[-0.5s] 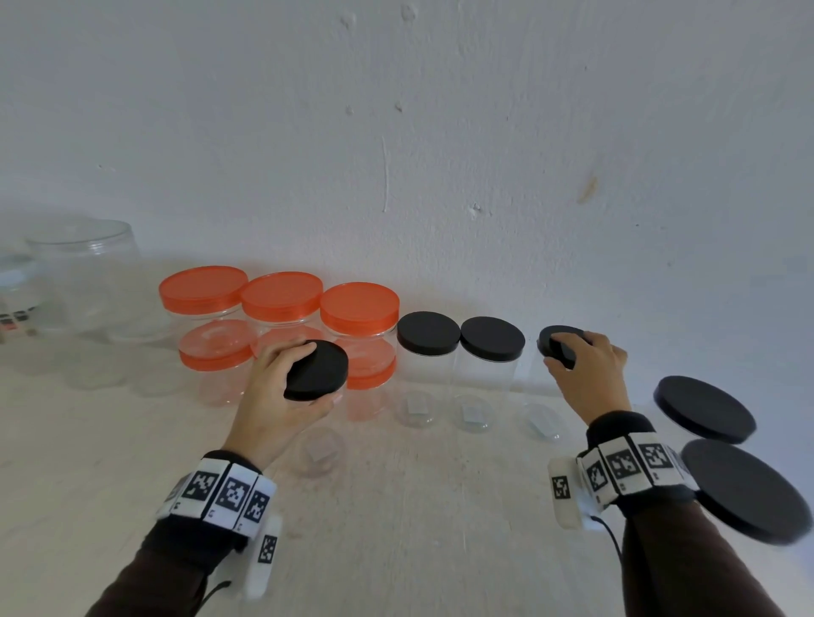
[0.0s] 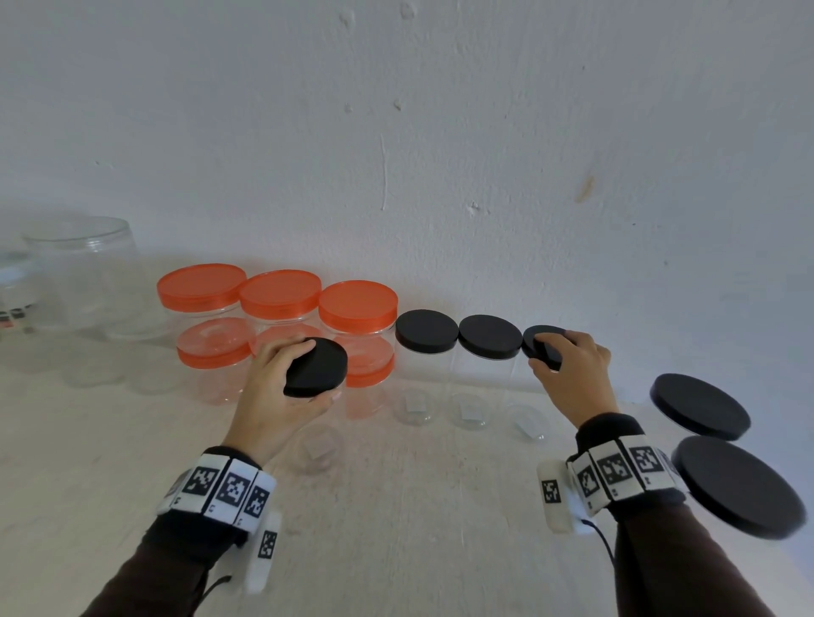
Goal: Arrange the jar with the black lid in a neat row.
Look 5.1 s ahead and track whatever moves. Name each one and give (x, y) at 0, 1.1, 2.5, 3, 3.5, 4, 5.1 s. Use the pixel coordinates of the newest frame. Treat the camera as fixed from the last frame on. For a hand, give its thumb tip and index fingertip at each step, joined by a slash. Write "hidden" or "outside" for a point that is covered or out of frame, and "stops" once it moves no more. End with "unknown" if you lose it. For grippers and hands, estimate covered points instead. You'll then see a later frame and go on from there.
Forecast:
clear jar with black lid: (318, 407) (416, 434) (414, 417) (415, 413) (414, 415) (414, 415) (421, 413)
clear jar with black lid: (712, 520) (678, 520) (478, 420) (480, 417) stops
clear jar with black lid: (677, 441) (677, 441) (677, 441) (677, 441) (669, 445) (596, 448) (564, 438)
left hand: (339, 394)/(318, 340) (443, 439)/(422, 365) (431, 413)/(426, 363) (431, 410)/(428, 361) (424, 409)/(426, 360) (428, 424)/(418, 352) (431, 433)/(405, 355)
right hand: (538, 360)/(541, 337) (651, 476)/(668, 430) (491, 452)/(477, 399) (479, 429)/(478, 383) (652, 401)/(684, 373) (580, 425)/(600, 386) (554, 430)/(574, 375)

